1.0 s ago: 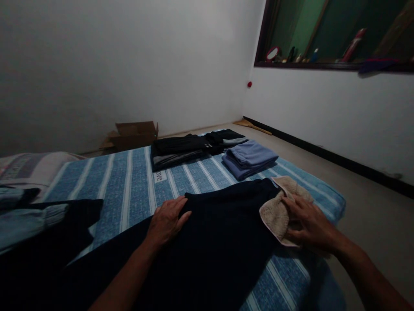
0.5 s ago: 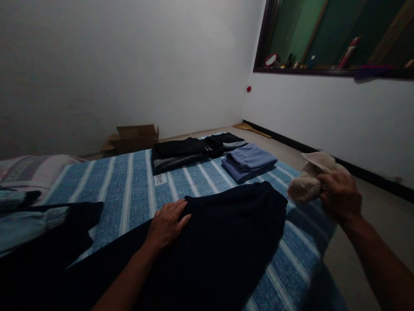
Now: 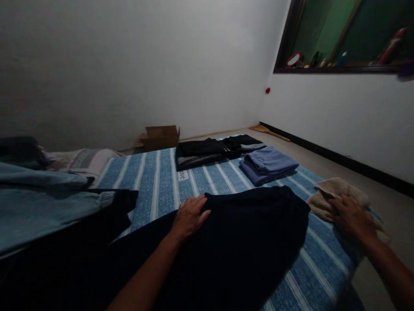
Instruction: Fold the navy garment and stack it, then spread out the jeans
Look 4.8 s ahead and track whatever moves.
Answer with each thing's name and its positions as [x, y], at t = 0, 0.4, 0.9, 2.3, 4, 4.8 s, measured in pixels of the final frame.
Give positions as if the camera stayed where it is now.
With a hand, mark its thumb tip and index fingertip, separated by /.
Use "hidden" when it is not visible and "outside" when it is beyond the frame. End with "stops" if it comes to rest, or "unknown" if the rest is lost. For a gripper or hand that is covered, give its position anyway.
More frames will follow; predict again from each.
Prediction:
navy pants: [217, 246] [214, 253] [185, 302] [183, 307] [206, 310] [231, 276]
left hand: [208, 211]/[208, 200] [209, 213]/[209, 201] [205, 241]/[203, 224] outside outside outside/[195, 293]
right hand: [335, 209]/[328, 206] [293, 209]/[287, 201] [226, 256]/[217, 242] outside/[129, 268] outside [172, 272]/[182, 267]

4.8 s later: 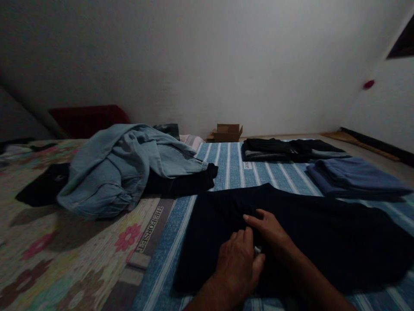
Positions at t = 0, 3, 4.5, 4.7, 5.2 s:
navy pants: [288, 240] [279, 231] [287, 234] stops
right hand: [244, 215]/[247, 217] [284, 213]/[282, 210] [294, 215]/[295, 206] [279, 224]/[274, 212] [272, 235]/[275, 212]

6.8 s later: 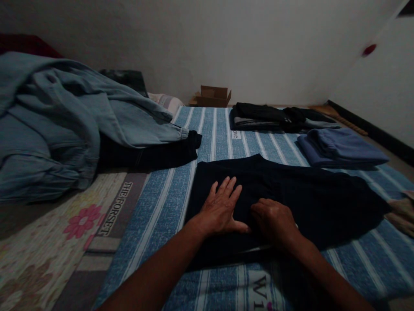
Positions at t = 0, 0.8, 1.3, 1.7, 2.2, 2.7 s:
right hand: [256, 210]/[254, 218] [283, 226]/[286, 238] unknown

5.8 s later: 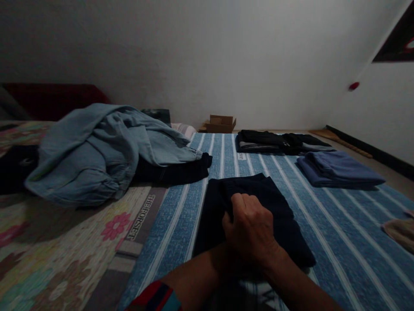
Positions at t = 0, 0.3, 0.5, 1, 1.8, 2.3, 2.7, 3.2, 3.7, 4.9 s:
navy pants: [256, 220] [258, 220] [253, 223] [250, 222] [246, 220] [251, 217] [255, 212] [251, 210] [246, 213] [242, 215]
right hand: [235, 210]/[232, 213] [231, 212]/[230, 216] [222, 222]/[222, 225] [233, 245]/[224, 235] [261, 249]/[250, 239] [254, 246]/[247, 236] [258, 239]/[252, 236] [309, 249]/[299, 251] [302, 250]/[297, 255] [247, 238]/[245, 205]

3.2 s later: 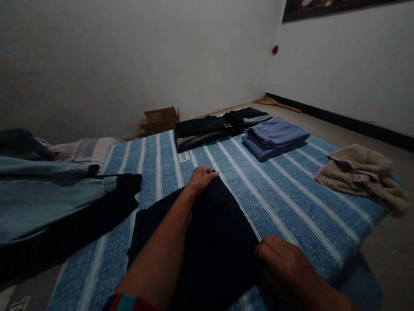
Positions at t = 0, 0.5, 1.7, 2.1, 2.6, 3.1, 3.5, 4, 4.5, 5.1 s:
navy pants: [198, 242] [197, 244] [191, 251] [192, 249] [190, 242] [188, 235] [187, 234] [186, 233] [188, 234] [195, 252]
left hand: [218, 173]/[212, 179] [217, 173]/[215, 178] [198, 270]/[190, 235] [198, 274]/[191, 235] [189, 270]/[187, 240] [168, 266]/[171, 243] [166, 265]/[172, 242] [165, 265]/[171, 241] [166, 265]/[173, 241] [171, 268]/[176, 242]
right hand: [267, 257]/[259, 266] [263, 256]/[259, 270] [198, 290]/[192, 235] [200, 289]/[192, 235] outside/[186, 248] [197, 278]/[184, 249] [196, 278]/[183, 249] [197, 267]/[183, 248] [196, 276]/[184, 249] outside/[186, 253]

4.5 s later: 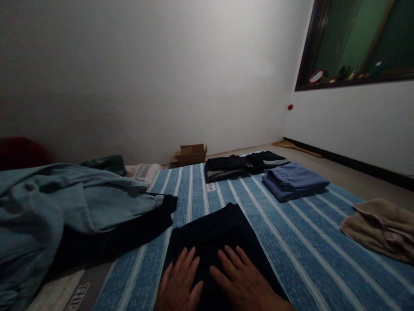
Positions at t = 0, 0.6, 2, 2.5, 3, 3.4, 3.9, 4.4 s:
navy pants: [215, 256] [221, 275] [224, 271] [223, 266] [221, 267] [224, 267] [218, 267] [214, 260]
left hand: [193, 283]/[202, 260] [198, 287]/[204, 262] [225, 300]/[218, 253] [223, 310]/[219, 257] outside/[219, 258] outside/[220, 260] outside/[220, 264] outside/[217, 263]
right hand: [220, 301]/[211, 270] outside/[213, 274] [222, 241]/[226, 221] [231, 220]/[232, 222] [232, 216]/[233, 218] [232, 218]/[233, 220] [220, 261]/[217, 241] [217, 260]/[215, 239]

